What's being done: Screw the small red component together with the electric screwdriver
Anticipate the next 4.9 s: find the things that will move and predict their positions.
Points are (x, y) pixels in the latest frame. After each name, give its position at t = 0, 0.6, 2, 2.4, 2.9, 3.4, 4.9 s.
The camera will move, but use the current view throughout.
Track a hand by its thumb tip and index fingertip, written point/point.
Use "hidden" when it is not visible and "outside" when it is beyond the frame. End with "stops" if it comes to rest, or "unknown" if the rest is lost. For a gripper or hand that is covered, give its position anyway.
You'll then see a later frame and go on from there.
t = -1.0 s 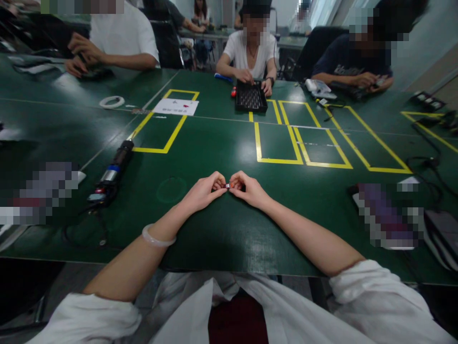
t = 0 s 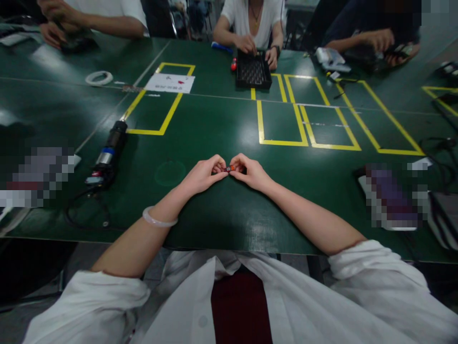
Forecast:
black and blue electric screwdriver: (107, 154) (107, 154) hidden (170, 149) (216, 149) (217, 150) (129, 147)
small red component: (228, 169) (228, 169) (227, 169) (226, 170) (229, 169) (228, 170) (132, 171)

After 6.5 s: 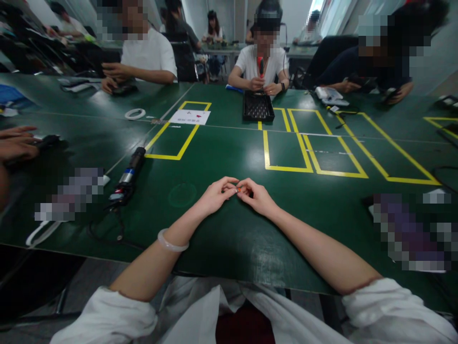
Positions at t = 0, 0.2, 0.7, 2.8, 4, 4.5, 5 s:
black and blue electric screwdriver: (129, 175) (129, 175) (129, 175) (148, 173) (236, 171) (235, 171) (193, 173)
small red component: (237, 189) (237, 188) (238, 191) (233, 192) (237, 191) (236, 190) (189, 194)
left hand: (237, 191)/(240, 183) (237, 192)/(238, 183) (238, 191)/(239, 186) (162, 193)/(151, 178) (234, 198)/(234, 179) (236, 191)/(232, 177) (193, 194)/(187, 179)

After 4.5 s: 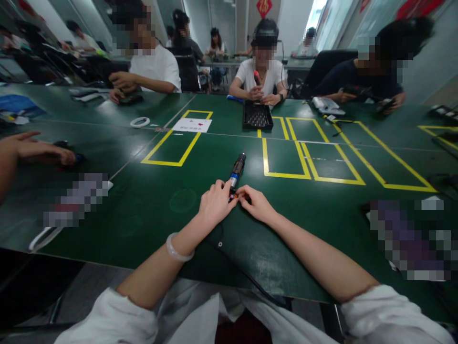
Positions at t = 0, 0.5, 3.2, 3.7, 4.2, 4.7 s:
black and blue electric screwdriver: (234, 178) (195, 180) (131, 184) stops
small red component: (235, 196) (190, 200) (131, 202) stops
left hand: (236, 198)/(232, 183) (193, 200)/(189, 185) unknown

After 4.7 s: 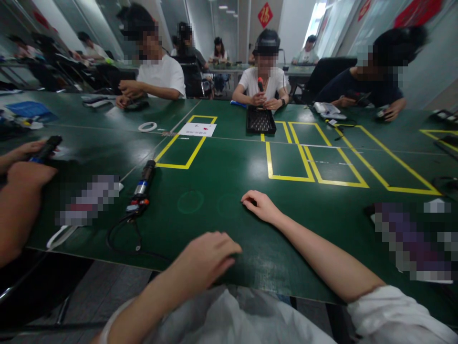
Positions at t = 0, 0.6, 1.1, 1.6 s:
small red component: (145, 202) (144, 200) (198, 191) (246, 193)
left hand: (228, 259)/(234, 253) (151, 199)/(144, 196) (197, 187)/(190, 179) (246, 194)/(245, 182)
right hand: (245, 202)/(243, 203) (246, 202)/(243, 203) (245, 202)/(242, 203) (247, 199)/(242, 189)

